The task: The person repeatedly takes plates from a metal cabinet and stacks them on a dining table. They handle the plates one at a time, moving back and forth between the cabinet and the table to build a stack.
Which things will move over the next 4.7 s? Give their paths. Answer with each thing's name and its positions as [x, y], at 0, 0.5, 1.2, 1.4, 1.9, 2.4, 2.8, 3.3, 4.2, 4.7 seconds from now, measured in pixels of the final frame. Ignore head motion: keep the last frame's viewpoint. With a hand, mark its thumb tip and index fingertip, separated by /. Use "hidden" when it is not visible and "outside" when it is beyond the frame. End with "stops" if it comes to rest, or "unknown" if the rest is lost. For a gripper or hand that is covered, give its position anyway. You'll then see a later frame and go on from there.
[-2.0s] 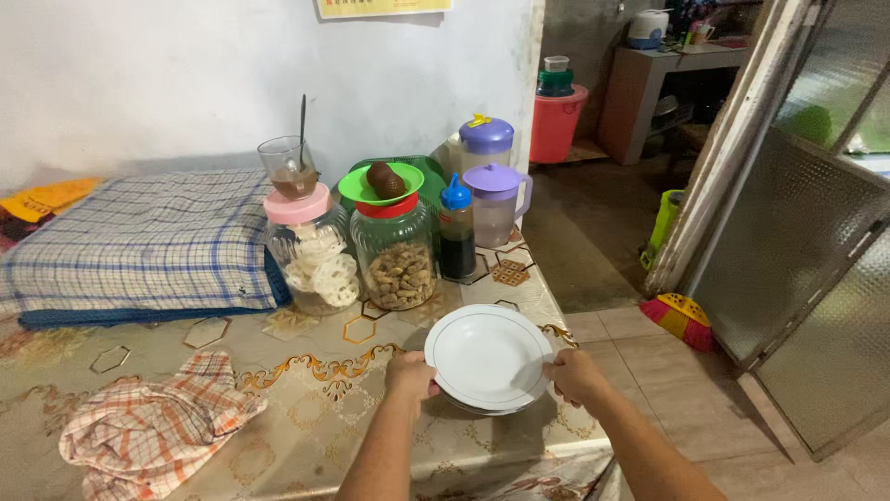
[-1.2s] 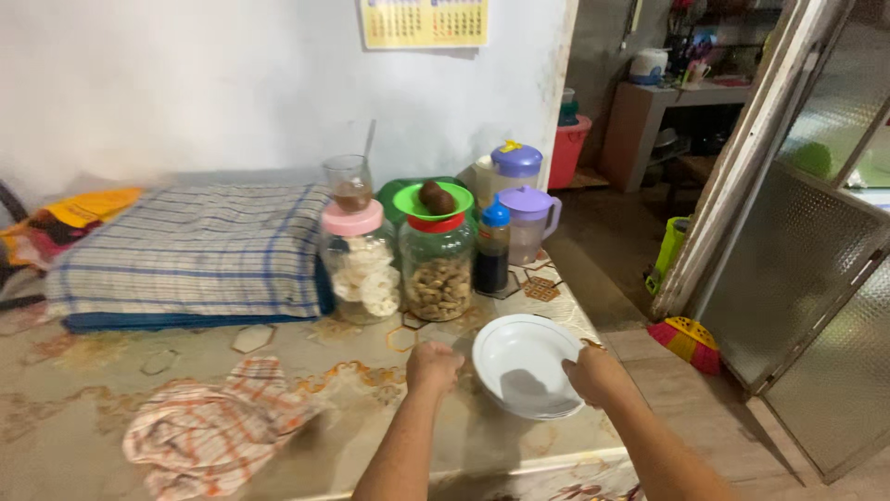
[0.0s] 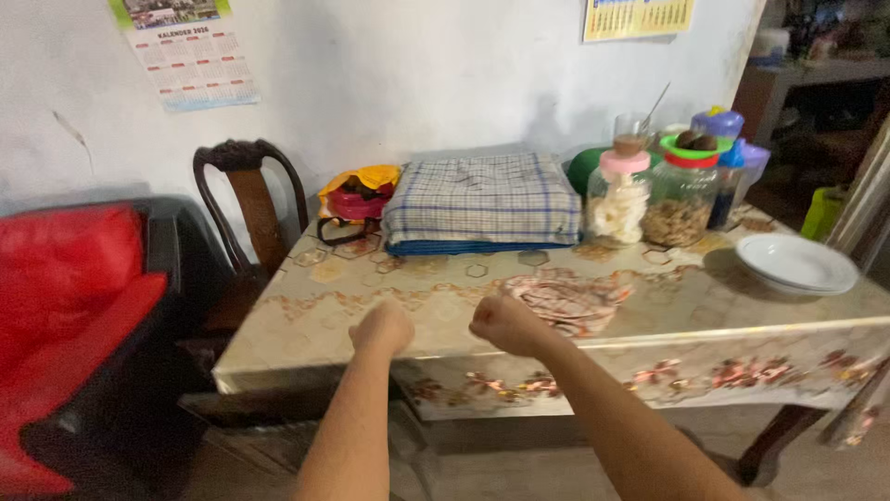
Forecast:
dark brown woven plastic chair: [285, 438] [315, 418] [409, 484] outside outside outside outside outside outside outside
left hand: [399, 326]/[398, 330] [350, 386]/[359, 376] [485, 462]/[478, 462] outside outside outside [874, 496]/[765, 440] [862, 439]/[769, 377] outside outside
right hand: [471, 331]/[479, 330] [395, 390]/[393, 364] [529, 453]/[533, 443] outside outside outside outside outside outside outside

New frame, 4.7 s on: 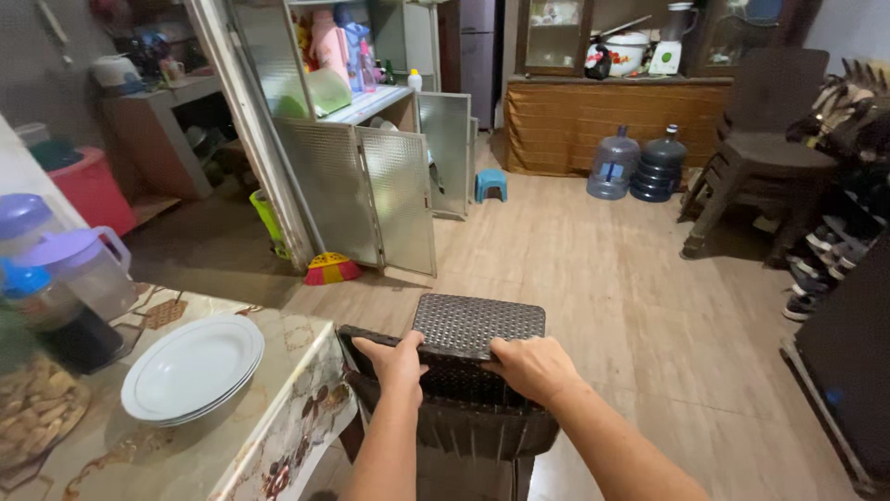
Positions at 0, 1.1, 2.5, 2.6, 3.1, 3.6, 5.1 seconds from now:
dark brown woven plastic chair: [459, 383] [417, 403] stops
white plate with thin rim line: hidden hidden [418, 117] [418, 117] [418, 117] [418, 117] [389, 146]
left hand: [420, 337]/[356, 340] [651, 62]/[658, 84] [493, 74]/[483, 78] [481, 72]/[472, 77] [449, 73]/[444, 78] [413, 103]/[408, 109] [377, 161]/[374, 162]
right hand: [483, 362]/[505, 356] [692, 132]/[662, 117] [552, 6]/[529, 27] [537, 10]/[517, 31] [479, 28]/[467, 47] [418, 76]/[414, 92] [391, 141]/[388, 139]

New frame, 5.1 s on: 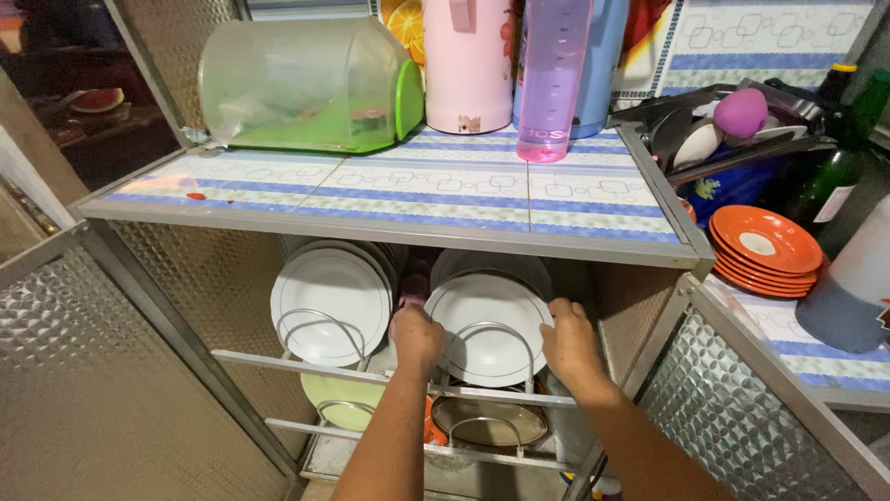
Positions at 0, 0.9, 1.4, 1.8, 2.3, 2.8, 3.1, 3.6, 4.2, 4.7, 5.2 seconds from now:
white plate with thin rim line: [488, 330] [344, 325] hidden hidden hidden outside outside outside outside stops
left hand: [428, 325]/[427, 320] [266, 327]/[256, 317] unknown
right hand: [545, 323]/[552, 309] [448, 319]/[441, 287] outside outside outside outside outside outside outside outside [414, 306]/[406, 334]

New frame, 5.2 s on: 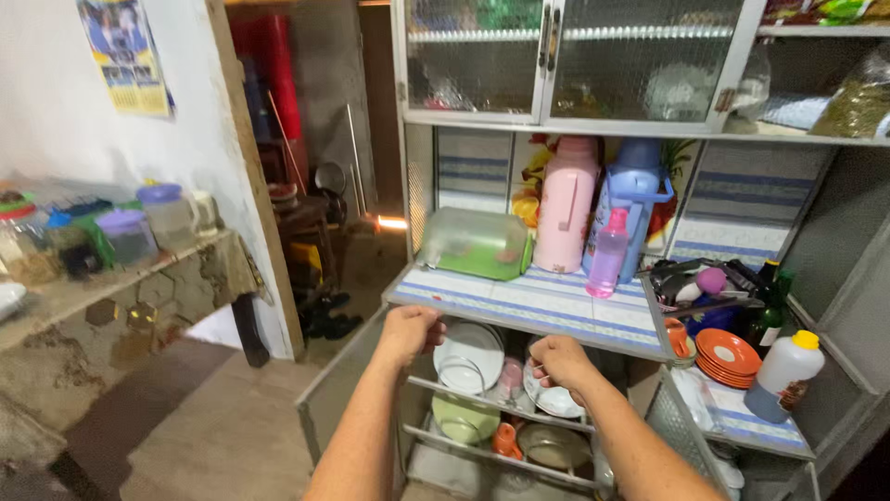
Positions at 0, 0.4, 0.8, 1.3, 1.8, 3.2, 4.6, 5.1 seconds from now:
white plate with floral rim: [556, 388] [556, 388] [556, 388] [556, 391] [544, 382] [43, 229] outside outside
left hand: [434, 311]/[441, 319] [481, 329]/[487, 332] [521, 357]/[525, 354] [535, 375]/[528, 374] [525, 382]/[521, 368] outside outside outside
right hand: [534, 351]/[531, 360] [565, 369]/[565, 371] [566, 375]/[573, 362] [576, 389]/[579, 390] [557, 381]/[552, 378] [147, 211]/[143, 219] [2, 204]/outside [26, 265]/[33, 266]

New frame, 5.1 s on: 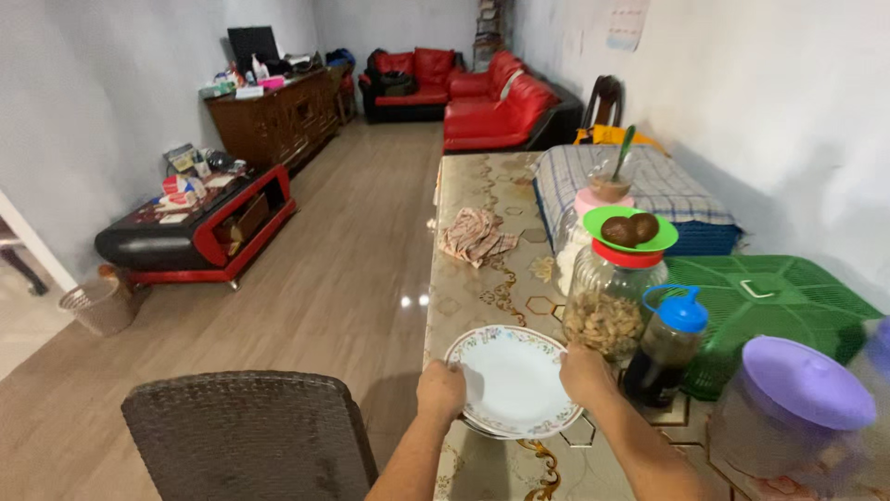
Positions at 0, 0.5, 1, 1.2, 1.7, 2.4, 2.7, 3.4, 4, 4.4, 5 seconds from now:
left hand: [458, 363]/[449, 372] [452, 372]/[439, 388] [449, 369]/[436, 385] [472, 349]/[458, 348] unknown
right hand: [561, 351]/[568, 350] [544, 365]/[553, 366] [542, 364]/[553, 361] [555, 354]/[567, 353] unknown

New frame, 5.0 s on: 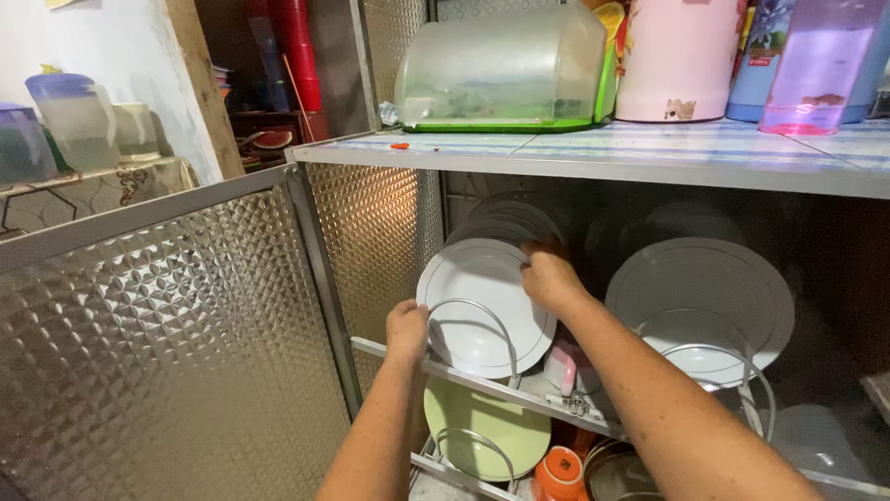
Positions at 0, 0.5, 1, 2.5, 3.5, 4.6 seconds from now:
white plate with thin rim line: [485, 308] [437, 268] [344, 131] hidden outside outside
left hand: [423, 307]/[418, 303] [402, 276]/[386, 269] [296, 123]/[270, 154] unknown
right hand: [523, 269]/[525, 252] [481, 248]/[468, 229] [373, 38]/[379, 36] unknown

